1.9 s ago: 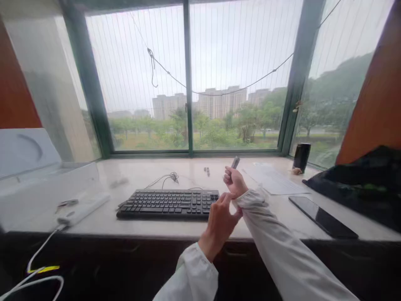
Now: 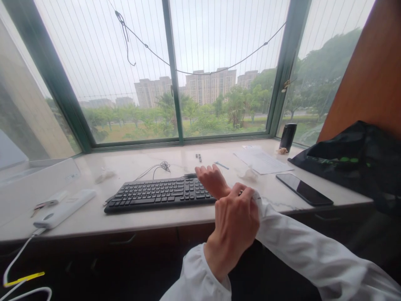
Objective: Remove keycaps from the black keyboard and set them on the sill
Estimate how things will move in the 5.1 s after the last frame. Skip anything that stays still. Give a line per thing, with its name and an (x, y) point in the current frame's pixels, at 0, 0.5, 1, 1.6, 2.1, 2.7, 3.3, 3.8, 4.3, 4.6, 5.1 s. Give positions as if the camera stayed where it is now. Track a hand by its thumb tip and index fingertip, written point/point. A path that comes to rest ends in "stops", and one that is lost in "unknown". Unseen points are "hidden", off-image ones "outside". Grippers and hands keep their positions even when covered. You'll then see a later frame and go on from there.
dark gray keycap puller tool: (191, 176) (194, 179) (194, 177) (195, 176) (193, 177) (192, 180) (194, 176) (199, 180) (222, 152) (216, 154) (219, 159)
left hand: (250, 199)/(254, 198) (257, 204)/(250, 203) (253, 207)/(256, 209) (265, 239)/(268, 237) (256, 230)/(257, 231) (237, 199)/(236, 191) (254, 228)/(246, 215) (236, 191)/(234, 189) (215, 186)/(215, 188) (204, 180)/(202, 182) (206, 189)/(206, 186)
right hand: (204, 172)/(201, 175) (206, 174)/(200, 179) (206, 173)/(203, 176) (208, 174)/(204, 177) (208, 176)/(202, 178) (206, 177)/(202, 180) (209, 175)/(205, 177) (208, 177)/(205, 180) (213, 154)/(216, 161) (210, 153)/(211, 161) (212, 155)/(217, 166)

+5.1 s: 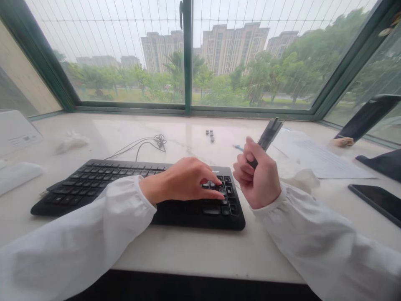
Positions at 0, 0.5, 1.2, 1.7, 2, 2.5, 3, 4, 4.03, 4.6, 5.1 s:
dark gray keycap puller tool: (264, 143) (250, 151) (242, 158) (252, 149) (248, 152) (246, 151) (237, 152) (236, 176) (236, 176) (241, 151) (227, 190)
left hand: (222, 197)/(222, 189) (222, 193)/(226, 195) (222, 194)/(220, 195) (223, 195)/(223, 193) (221, 195)/(223, 194) (221, 194)/(222, 191) (222, 196)/(220, 192) (221, 194)/(208, 190) (221, 194)/(207, 190) (223, 196)/(222, 188) (220, 193)/(212, 192)
right hand: (249, 133)/(253, 158) (231, 147)/(239, 172) (217, 165)/(228, 188) (232, 146)/(242, 171) (230, 147)/(236, 171) (228, 148)/(236, 171) (215, 158)/(229, 180) (210, 176)/(222, 197) (210, 176)/(221, 197) (219, 150)/(230, 176) (205, 172)/(219, 193)

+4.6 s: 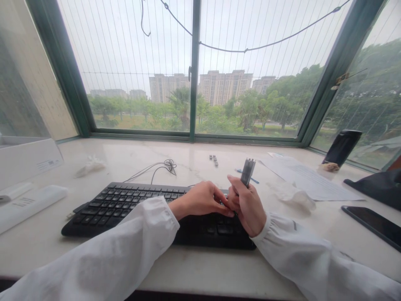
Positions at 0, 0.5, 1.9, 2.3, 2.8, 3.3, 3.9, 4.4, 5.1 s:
dark gray keycap puller tool: (246, 176) (239, 209) (232, 173) (236, 171) (240, 169) (238, 170) (238, 169) (238, 169) (267, 157)
small black keycap: hidden hidden (224, 186) (212, 174) (210, 159) stops
left hand: (235, 217)/(232, 210) (231, 213)/(223, 214) (225, 191)/(224, 187) (212, 177)/(212, 176) (210, 161)/(210, 160) (209, 161)/(209, 160) (211, 161)/(209, 162) (213, 159)/(211, 161) (224, 253)/(231, 193)
right hand: (228, 175)/(239, 197) (221, 193)/(232, 212) (224, 183)/(223, 190) (234, 176)/(232, 180) (242, 174)/(240, 177) (242, 174)/(240, 178) (242, 174)/(239, 178) (242, 174)/(240, 177) (259, 152)/(253, 168)

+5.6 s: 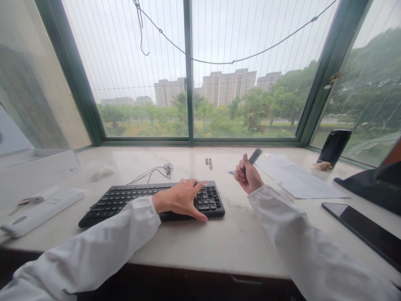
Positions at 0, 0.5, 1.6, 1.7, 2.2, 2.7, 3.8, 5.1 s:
dark gray keycap puller tool: (252, 161) (245, 160) (226, 169) (225, 169) (225, 165) (228, 166) (222, 172) (206, 204)
left hand: (205, 223)/(207, 182) (212, 191)/(210, 191) (213, 193)/(212, 201) (212, 192)/(210, 200) (212, 193)/(210, 201) (214, 201)/(211, 199) (213, 204)/(214, 201) unknown
right hand: (246, 153)/(243, 168) (241, 155)/(237, 168) (218, 164)/(222, 174) (217, 165)/(220, 169) (216, 162)/(217, 167) (221, 160)/(222, 174) (211, 170)/(216, 183) (190, 203)/(201, 208)

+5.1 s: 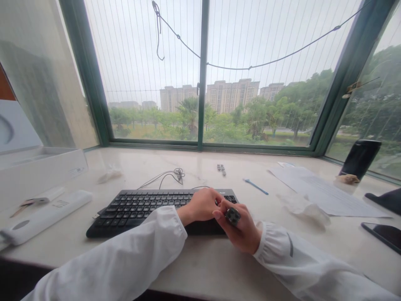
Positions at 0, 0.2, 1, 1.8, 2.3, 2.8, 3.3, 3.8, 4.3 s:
dark gray keycap puller tool: (232, 217) (245, 188) (264, 172) (238, 181) (238, 180) (237, 180) (236, 181) (236, 180) (245, 173)
right hand: (214, 214)/(227, 221) (230, 187)/(236, 200) (248, 170)/(256, 183) (227, 188)/(227, 193) (227, 189)/(225, 193) (228, 186)/(227, 193) (227, 188)/(227, 196) (227, 188)/(228, 196) (237, 176)/(234, 183)

